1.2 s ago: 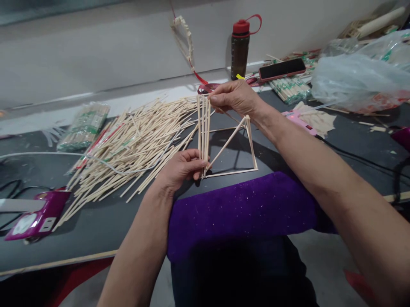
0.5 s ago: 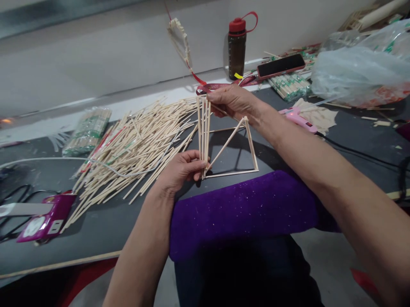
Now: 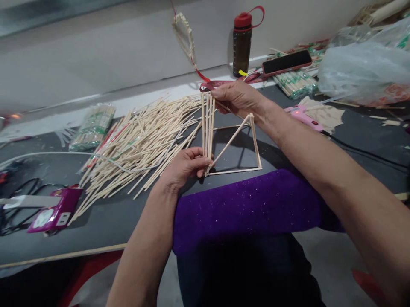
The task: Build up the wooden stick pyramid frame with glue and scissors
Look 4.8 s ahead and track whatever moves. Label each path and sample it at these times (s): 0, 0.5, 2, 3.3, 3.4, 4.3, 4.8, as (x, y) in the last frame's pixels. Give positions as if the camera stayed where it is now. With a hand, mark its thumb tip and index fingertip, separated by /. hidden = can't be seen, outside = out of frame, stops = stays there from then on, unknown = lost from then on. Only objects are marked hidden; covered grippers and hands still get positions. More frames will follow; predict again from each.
left hand: (213, 161)/(212, 162) (215, 164)/(214, 164) (217, 166)/(215, 166) (220, 165)/(219, 167) (221, 165)/(220, 166) (224, 167)/(222, 170) (223, 168)/(222, 170)
right hand: (208, 93)/(216, 101) (208, 93)/(215, 103) (206, 97)/(221, 107) (209, 106)/(214, 110) (210, 106)/(213, 110) (207, 100)/(212, 110) (207, 99)/(218, 111)

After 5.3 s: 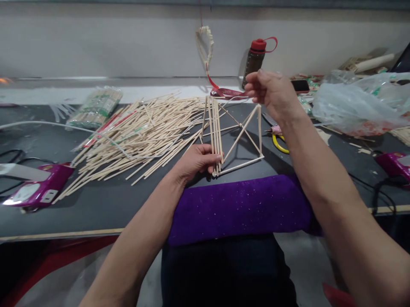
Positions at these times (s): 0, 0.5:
right hand: (254, 69)/(247, 84) (260, 96)/(257, 98)

